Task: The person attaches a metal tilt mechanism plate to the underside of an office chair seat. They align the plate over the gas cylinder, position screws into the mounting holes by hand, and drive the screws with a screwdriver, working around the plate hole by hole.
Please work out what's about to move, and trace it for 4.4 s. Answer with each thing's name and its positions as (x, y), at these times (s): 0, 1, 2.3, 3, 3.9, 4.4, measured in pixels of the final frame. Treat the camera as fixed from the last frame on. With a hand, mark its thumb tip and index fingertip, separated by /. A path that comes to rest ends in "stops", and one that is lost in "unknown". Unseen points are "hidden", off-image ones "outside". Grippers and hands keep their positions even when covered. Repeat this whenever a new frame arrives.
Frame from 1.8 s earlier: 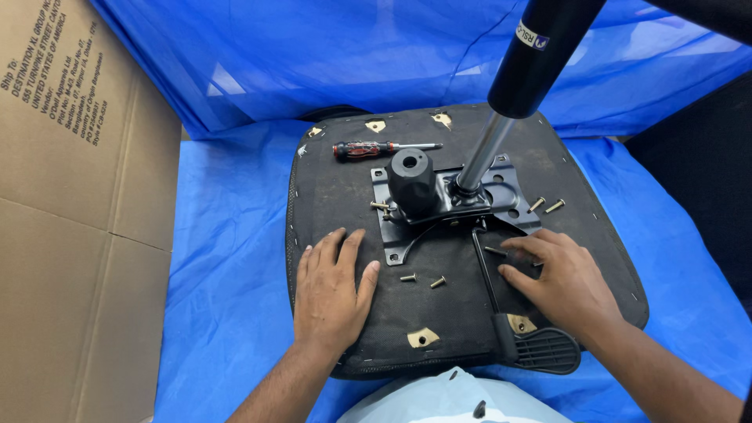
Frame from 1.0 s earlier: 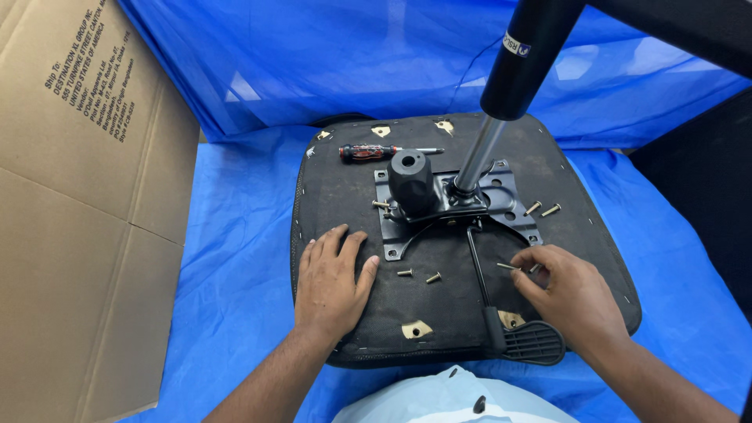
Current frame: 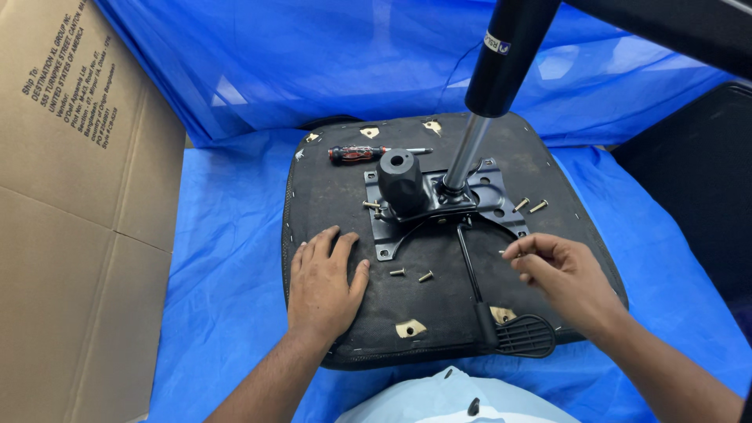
red and black screwdriver: (377, 153) (377, 153) (296, 167) (287, 216) (299, 218) (332, 228)
metal screw: (505, 253) (483, 275) (457, 230) (384, 247) (379, 249) (378, 250)
left hand: (364, 263)/(350, 235) (354, 208)/(341, 175) (289, 171)/(275, 186) (275, 223)/(261, 231) (296, 219)/(273, 226) (320, 227)/(306, 217)
right hand: (510, 254)/(499, 258) (473, 285)/(483, 280) (457, 233)/(453, 227) (385, 249)/(382, 247) stops

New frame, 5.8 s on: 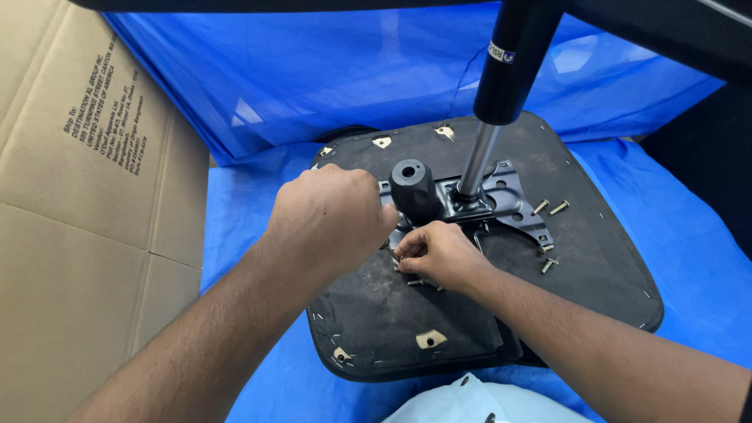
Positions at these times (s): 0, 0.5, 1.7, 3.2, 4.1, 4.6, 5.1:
red and black screwdriver: (384, 237) (388, 232) (383, 228) (390, 235) (390, 231) (392, 230) (389, 217)
left hand: (379, 213)/(357, 223) (393, 208)/(360, 224) (377, 239)/(373, 210) (393, 221)/(374, 219) (399, 187)/(366, 208) (401, 212)/(380, 212) (390, 233)/(383, 211)

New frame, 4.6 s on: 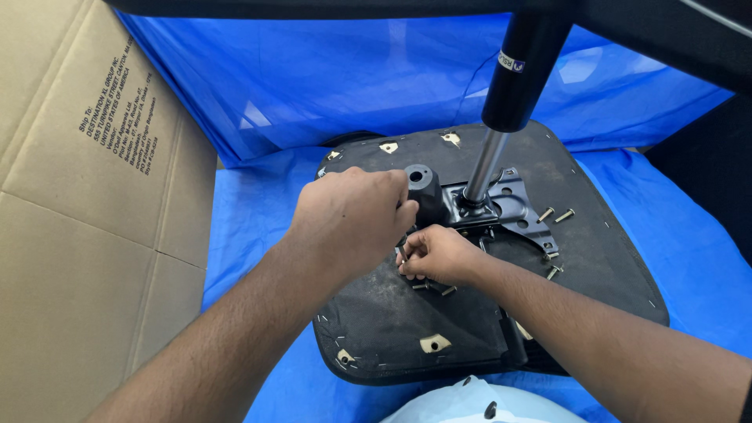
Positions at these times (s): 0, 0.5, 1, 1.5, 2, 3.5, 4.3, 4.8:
left hand: (407, 212)/(386, 213) (396, 233)/(390, 212) (404, 237)/(393, 201) (405, 231)/(388, 208) (402, 234)/(384, 209) (409, 237)/(399, 198) (396, 214)/(380, 193) (394, 230)/(386, 202)

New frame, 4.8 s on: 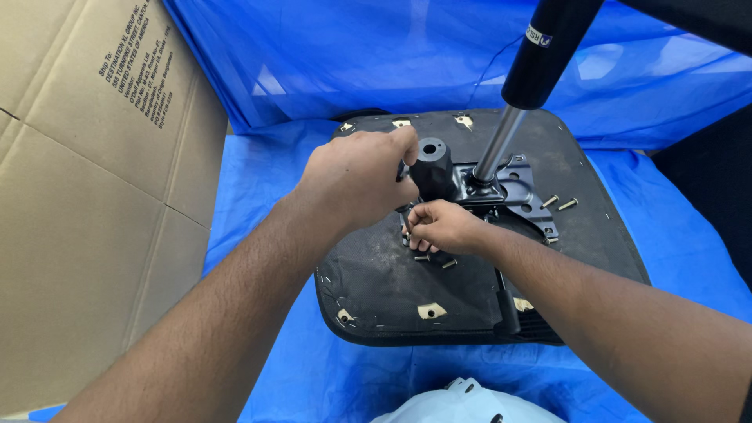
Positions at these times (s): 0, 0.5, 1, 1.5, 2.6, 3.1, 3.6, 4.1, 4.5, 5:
red and black screwdriver: (402, 202) (404, 204) (408, 207) (407, 188) (399, 178) (402, 176) (408, 174) (411, 174) (409, 173) (405, 177)
left hand: (403, 190)/(397, 163) (404, 186)/(399, 160) (412, 169)/(397, 159) (416, 185)/(401, 162) (405, 176)/(382, 167) (408, 186)/(390, 161) (417, 173)/(389, 170) (414, 179)/(399, 164) (410, 182)/(402, 155) (409, 186)/(396, 160)

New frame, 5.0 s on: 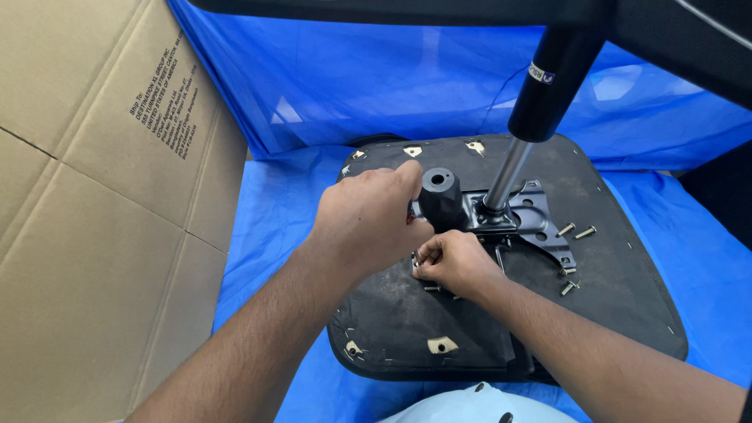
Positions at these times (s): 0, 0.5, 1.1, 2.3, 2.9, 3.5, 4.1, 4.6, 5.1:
red and black screwdriver: (412, 215) (414, 234) (414, 217) (405, 217) (412, 237) (408, 232) (408, 212) stops
left hand: (416, 224)/(403, 197) (418, 206)/(391, 206) (421, 233)/(415, 194) (410, 229)/(402, 202) (416, 209)/(391, 202) (407, 221)/(397, 200) (410, 221)/(405, 199) (413, 219)/(403, 200) (407, 227)/(403, 201)

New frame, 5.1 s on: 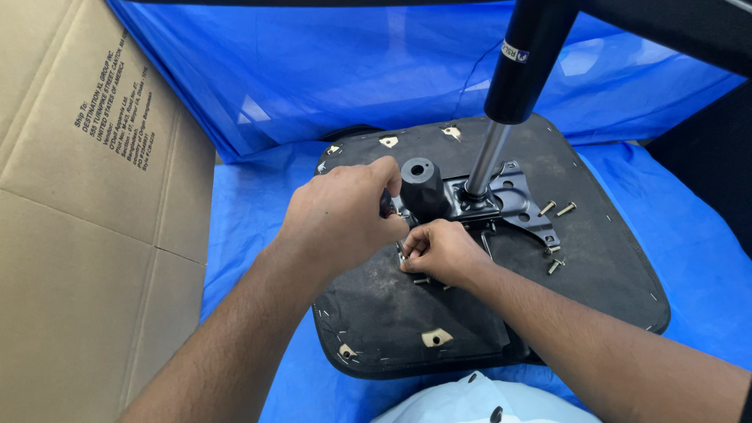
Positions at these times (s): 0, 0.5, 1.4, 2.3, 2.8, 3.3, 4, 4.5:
red and black screwdriver: (387, 211) (385, 214) (389, 212) (390, 215) (391, 233) (397, 234) (389, 210) (385, 217)
left hand: (389, 224)/(383, 197) (391, 221)/(380, 190) (396, 228)/(386, 201) (404, 216)/(374, 201) (397, 205)/(374, 200) (405, 202)/(386, 200) (393, 228)/(385, 203) (388, 218)/(374, 190)

